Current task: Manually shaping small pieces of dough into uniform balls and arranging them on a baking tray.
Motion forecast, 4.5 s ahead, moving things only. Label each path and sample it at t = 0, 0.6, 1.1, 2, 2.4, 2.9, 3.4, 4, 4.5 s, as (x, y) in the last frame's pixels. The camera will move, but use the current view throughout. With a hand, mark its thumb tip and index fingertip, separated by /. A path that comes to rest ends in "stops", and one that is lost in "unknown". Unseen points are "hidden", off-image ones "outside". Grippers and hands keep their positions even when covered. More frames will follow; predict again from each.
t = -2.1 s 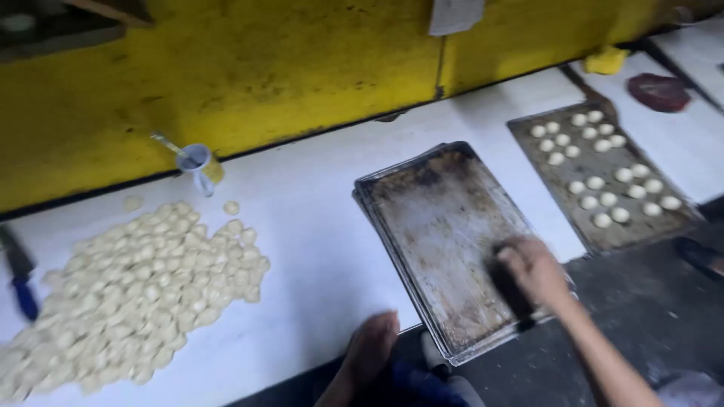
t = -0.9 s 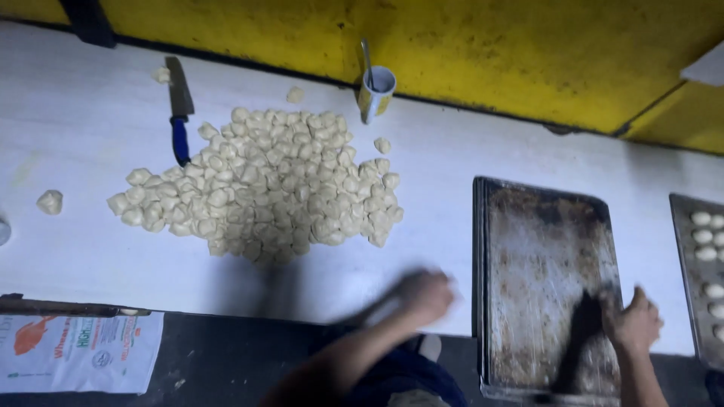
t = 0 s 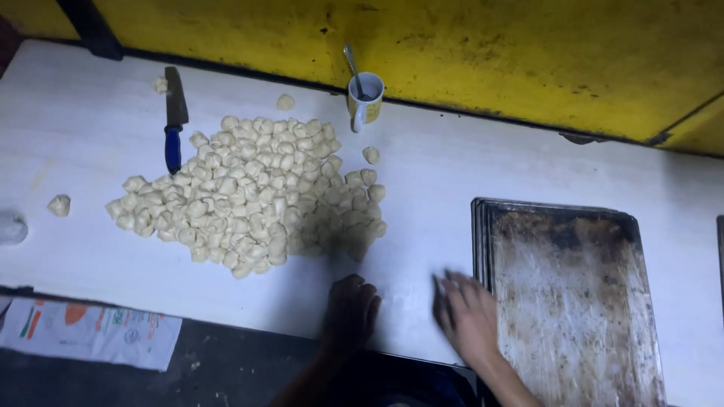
left hand: (377, 298)/(371, 299) (380, 307)/(372, 299) (343, 314)/(342, 317) (392, 285)/(393, 283) (389, 270)/(391, 266) (385, 272)/(388, 267) (381, 289)/(382, 283) (355, 299)/(353, 299) (372, 276)/(370, 271)
right hand: (442, 307)/(441, 278) (431, 276)/(441, 260) (422, 312)/(432, 309) (403, 268)/(408, 263) (403, 248)/(407, 242) (399, 256)/(404, 250) (396, 276)/(399, 267) (410, 291)/(418, 295) (391, 274)/(397, 269)

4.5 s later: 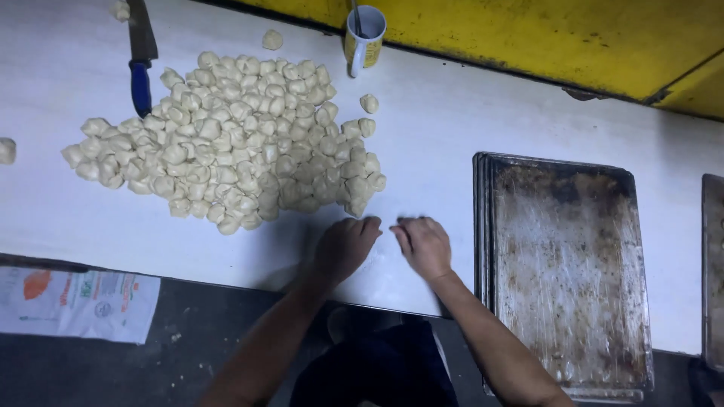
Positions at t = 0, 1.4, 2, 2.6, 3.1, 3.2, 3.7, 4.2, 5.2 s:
small dough ball: hidden hidden hidden (415, 280) (446, 277) hidden hidden hidden hidden
left hand: (373, 231)/(371, 226) (536, 192)/(531, 181) (373, 241)/(362, 227) (332, 230)/(328, 219) (341, 217)/(337, 220) (366, 274)/(350, 278) (365, 256)/(366, 251) (388, 227)/(387, 218) (392, 236)/(389, 233)
right hand: (393, 229)/(398, 225) (543, 200)/(550, 183) (429, 255)/(429, 245) (415, 270)/(433, 263) (446, 267)/(441, 271) (414, 262)/(424, 262) (422, 247)/(424, 245) (423, 217)/(425, 214) (405, 232)/(409, 229)

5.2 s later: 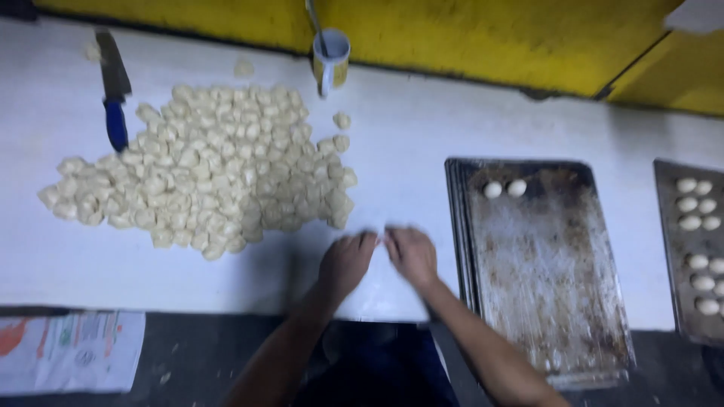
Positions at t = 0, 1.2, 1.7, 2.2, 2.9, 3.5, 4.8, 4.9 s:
small dough ball: hidden hidden (445, 248) (498, 209) stops
small dough ball: hidden hidden (518, 239) (520, 207) stops
left hand: (373, 243)/(370, 241) (375, 240)/(372, 233) (439, 265)/(442, 242) (496, 215)/(500, 203) (327, 274)/(328, 269) (350, 207)/(348, 196) (359, 245)/(360, 239) (372, 239)/(373, 231)
right hand: (386, 238)/(390, 235) (389, 239)/(388, 232) (511, 245)/(521, 232) (520, 217)/(526, 204) (335, 238)/(357, 229) (372, 275)/(381, 263) (404, 240)/(408, 238) (395, 229)/(400, 226)

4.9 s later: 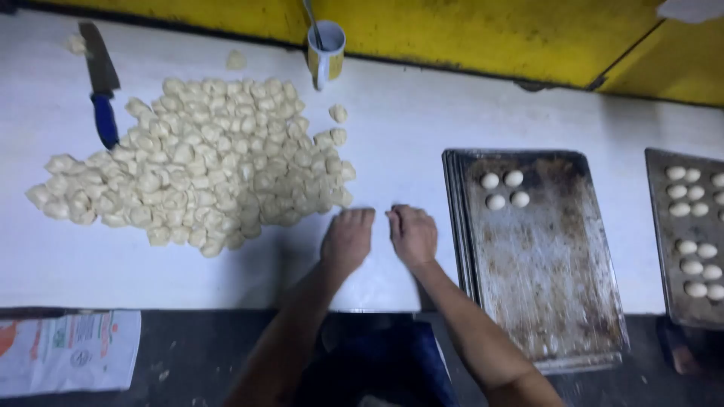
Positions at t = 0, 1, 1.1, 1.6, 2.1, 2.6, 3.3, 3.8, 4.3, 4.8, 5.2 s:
small dough ball: hidden hidden hidden hidden hidden (341, 275) (438, 252) (506, 237) (513, 240) (507, 231) (499, 232)
small dough ball: hidden hidden hidden hidden hidden (413, 278) hidden hidden (532, 233) (527, 228) (525, 230)
left hand: (368, 235)/(369, 228) (361, 253)/(360, 247) (345, 280)/(343, 271) (353, 253)/(343, 267) (353, 249)/(360, 243) (333, 287)/(351, 265) (533, 213)/(514, 191) (509, 210)/(499, 200) (515, 249)/(517, 224) (503, 243)/(508, 228) (394, 266)/(395, 254)
right hand: (391, 225)/(395, 222) (383, 245)/(385, 236) (394, 278)/(396, 271) (398, 256)/(401, 252) (393, 245)/(396, 246) (417, 289)/(408, 269) (530, 213)/(539, 195) (519, 212)/(522, 198) (528, 242)/(535, 225) (522, 235)/(527, 219) (401, 231)/(398, 231)

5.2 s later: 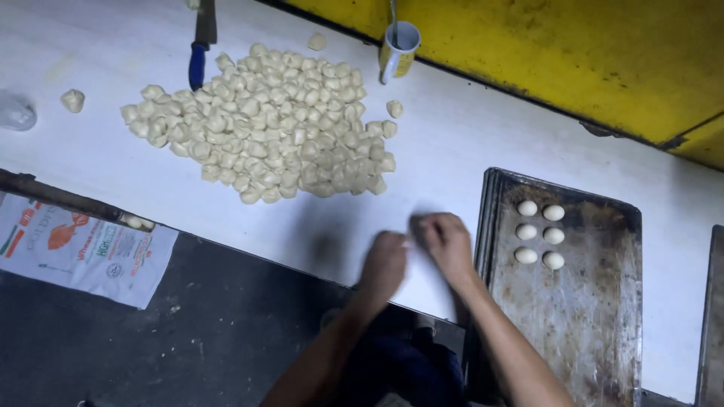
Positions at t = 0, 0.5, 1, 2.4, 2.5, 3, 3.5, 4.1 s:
left hand: (411, 256)/(414, 245) (352, 218)/(354, 214) (355, 236)/(348, 235) (384, 209)/(384, 203) (375, 232)/(376, 225) (356, 256)/(354, 250) (384, 217)/(370, 231) (390, 229)/(386, 224)
right hand: (427, 223)/(424, 222) (390, 258)/(410, 245) (399, 248)/(411, 246) (410, 210)/(417, 208) (399, 234)/(404, 227) (400, 275)/(402, 266) (408, 231)/(411, 230) (411, 247)/(414, 239)

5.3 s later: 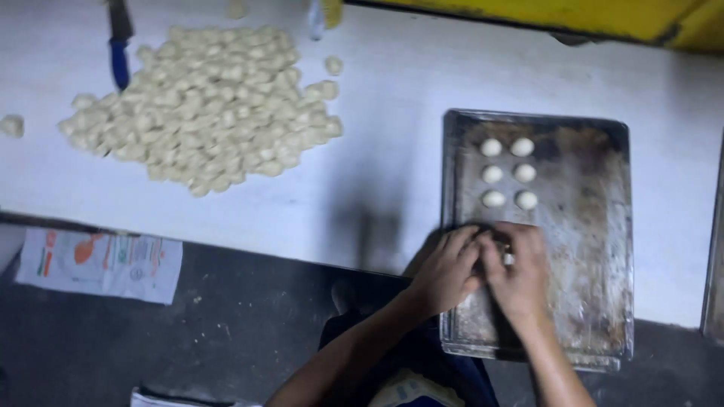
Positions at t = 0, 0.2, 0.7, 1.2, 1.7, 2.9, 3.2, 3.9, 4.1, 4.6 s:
small dough ball: hidden hidden (346, 223) (378, 237) (380, 230) hidden hidden hidden hidden hidden
left hand: (479, 278)/(481, 245) (355, 261)/(353, 244) (243, 200)/(237, 188) (268, 196)/(268, 196) (287, 208)/(284, 199) (310, 180)/(313, 173) (302, 210)/(305, 215) (326, 155)/(322, 181) (298, 221)/(295, 220) (311, 209)/(310, 203)
right hand: (486, 241)/(496, 224) (357, 205)/(356, 185) (341, 231)/(348, 211) (366, 230)/(380, 230) (368, 223)/(381, 226) (364, 178)/(370, 174) (359, 227)/(362, 218) (349, 179)/(355, 174) (368, 222)/(373, 219) (365, 200)/(362, 193)

